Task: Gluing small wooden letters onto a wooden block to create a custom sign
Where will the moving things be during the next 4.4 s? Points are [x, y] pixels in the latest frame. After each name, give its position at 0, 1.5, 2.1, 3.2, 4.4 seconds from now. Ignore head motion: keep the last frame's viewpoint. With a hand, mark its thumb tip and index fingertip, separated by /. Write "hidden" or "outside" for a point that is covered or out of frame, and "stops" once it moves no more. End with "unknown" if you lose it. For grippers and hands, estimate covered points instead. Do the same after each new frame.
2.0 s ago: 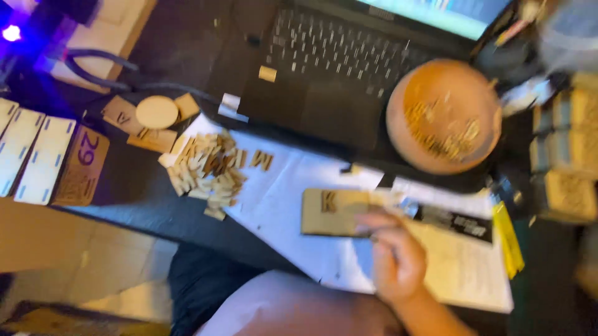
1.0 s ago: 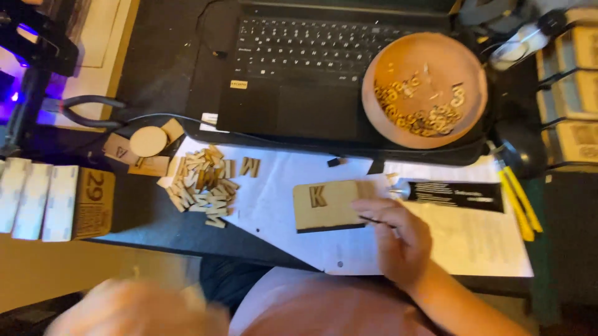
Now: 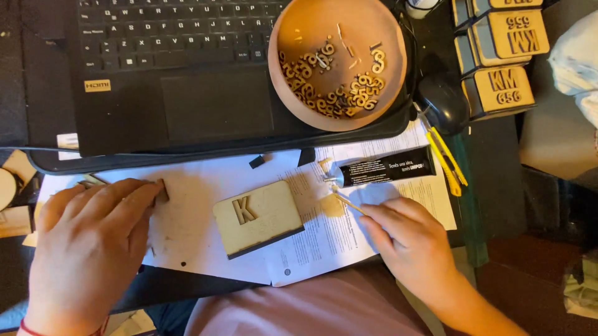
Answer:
wooden letter M: [161, 190] [184, 244] [261, 253] [252, 287] [248, 282]
thin wooden glue stick: [349, 203] [348, 188] [317, 266] [296, 263] [300, 273]
left hand: [138, 199]/[157, 185] [167, 267]/[176, 227] [223, 274]/[260, 227] [212, 321]/[254, 254] [206, 314]/[250, 252]
right hand: [364, 217]/[360, 204] [364, 203]/[350, 199] [347, 276]/[336, 264] [327, 277]/[318, 267] [326, 282]/[334, 293]

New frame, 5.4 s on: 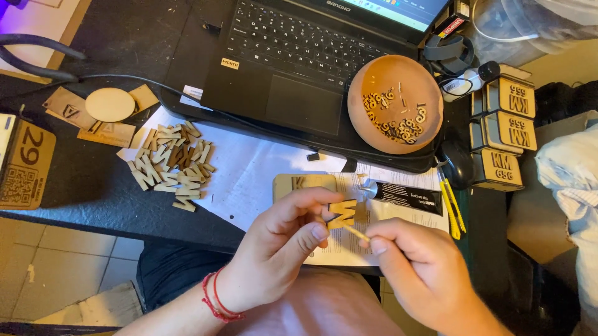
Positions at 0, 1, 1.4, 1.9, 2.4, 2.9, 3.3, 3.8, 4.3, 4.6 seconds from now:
right hand: [377, 239]/[365, 245] [382, 233]/[375, 228] [387, 235]/[381, 232] [374, 245]/[364, 246] [379, 247]/[371, 240] [375, 250]/[365, 243] [384, 246]/[377, 238] [389, 244]/[383, 237] [387, 243]/[381, 235] [389, 234]/[384, 228]

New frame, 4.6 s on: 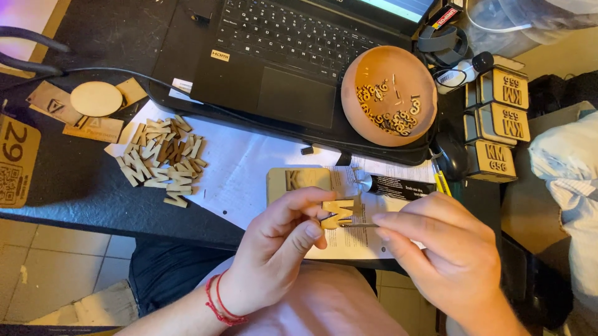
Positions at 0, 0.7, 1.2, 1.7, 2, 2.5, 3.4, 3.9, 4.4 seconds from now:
wooden letter M: [337, 214] [337, 214] [341, 220] [340, 222] [340, 225] [341, 221] [343, 221] [344, 224] [348, 228]
thin wooden glue stick: [360, 225] [357, 225] [360, 215] [356, 213] [358, 219] [359, 229] [362, 233] [367, 235] [362, 235]
left hand: [316, 225]/[329, 196] [316, 226]/[332, 196] [318, 230]/[335, 200] [316, 232]/[335, 202] [315, 232]/[336, 203] [317, 230]/[336, 201] [318, 231]/[337, 201] [321, 233]/[338, 204] [326, 242]/[343, 209]
right hand: [382, 226]/[377, 219] [384, 225]/[379, 221] [386, 216]/[386, 209] [381, 214]/[378, 208] [391, 212]/[374, 205] [387, 224]/[381, 220] [392, 227]/[386, 226] [392, 227]/[389, 228] [382, 232]/[378, 231]

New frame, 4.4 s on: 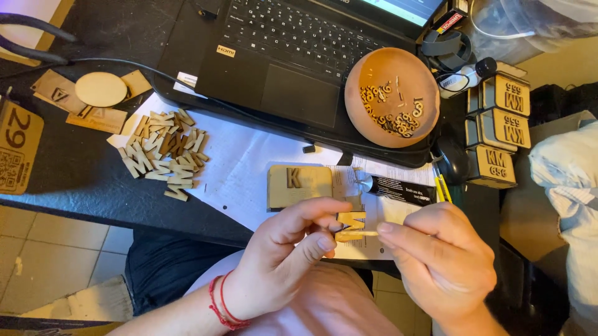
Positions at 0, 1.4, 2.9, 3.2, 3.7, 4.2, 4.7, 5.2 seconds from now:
wooden letter M: [350, 226] [352, 234] [278, 207] [280, 216] [275, 215] [276, 216] [309, 219] [332, 228]
thin wooden glue stick: [363, 233] [371, 239] [377, 197] [366, 195] [359, 189] [380, 195] [438, 198] [367, 229]
left hand: [328, 238]/[345, 207] [326, 242]/[347, 213] [262, 218]/[270, 191] [263, 225]/[271, 198] [258, 225]/[267, 199] [260, 227]/[267, 199] [289, 227]/[302, 201] [311, 234]/[330, 206]
right hand: [383, 231]/[380, 229] [395, 231]/[393, 233] [392, 207]/[389, 203] [374, 204]/[374, 201] [369, 204]/[368, 196] [391, 208]/[389, 200] [447, 214]/[438, 205] [388, 240]/[389, 229]

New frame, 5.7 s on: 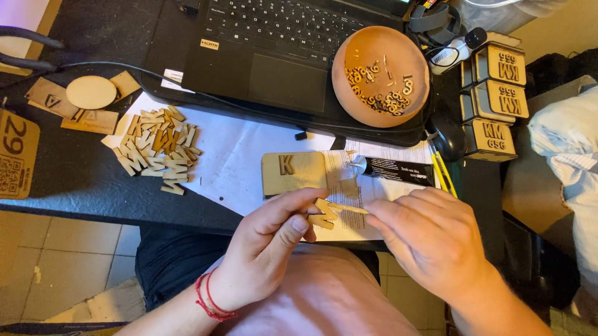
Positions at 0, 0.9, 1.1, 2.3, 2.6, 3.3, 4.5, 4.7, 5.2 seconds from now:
wooden letter M: [323, 214] [323, 216] [321, 214] [320, 226] [323, 228] [323, 229] [326, 230] [325, 229] [264, 191]
thin wooden glue stick: [349, 208] [347, 209] [355, 215] [350, 219] [344, 215] [344, 218] [343, 221] [351, 218] [382, 235]
left hand: [302, 220]/[321, 193] [299, 221]/[321, 193] [298, 220]/[318, 193] [297, 223]/[328, 201] [299, 226]/[330, 207] [301, 225]/[330, 204] [301, 230]/[332, 205] [299, 227]/[330, 205] [253, 198]/[265, 173]
right hand: [368, 218]/[370, 208] [371, 218]/[368, 208] [380, 223]/[377, 216] [374, 221]/[373, 214] [367, 215]/[367, 208] [366, 223]/[368, 211] [365, 228]/[370, 220] [370, 227]/[375, 219] [396, 236]/[390, 234]

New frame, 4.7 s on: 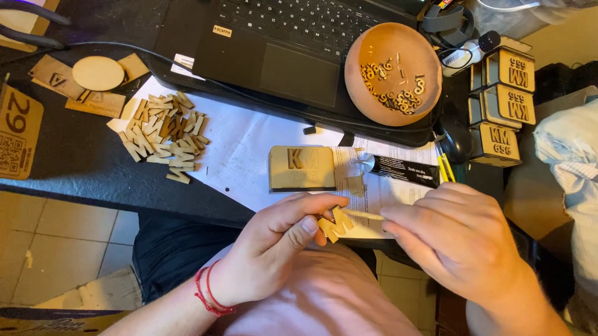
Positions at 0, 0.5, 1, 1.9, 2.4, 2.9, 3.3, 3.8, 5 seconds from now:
wooden letter M: [335, 225] [274, 185] [289, 173] [310, 158] stops
thin wooden glue stick: [364, 215] [391, 234] [367, 210] [374, 211] [374, 209] [336, 183] [325, 179] [324, 180] [320, 182]
left hand: [313, 222]/[343, 201] [265, 190]/[277, 166] [322, 150]/[294, 165] [305, 157]/[291, 160] [308, 166]/[293, 160] [305, 159]/[312, 135] [303, 151]/[308, 133] [300, 146]/[306, 131] [301, 149]/[309, 149]
right hand: [384, 225]/[389, 217] [406, 235]/[399, 233] [380, 213]/[373, 213] [392, 217]/[381, 215] [393, 216]/[381, 213] [354, 182]/[343, 180] [340, 174]/[336, 178] [337, 170]/[334, 176] [334, 171]/[332, 178]

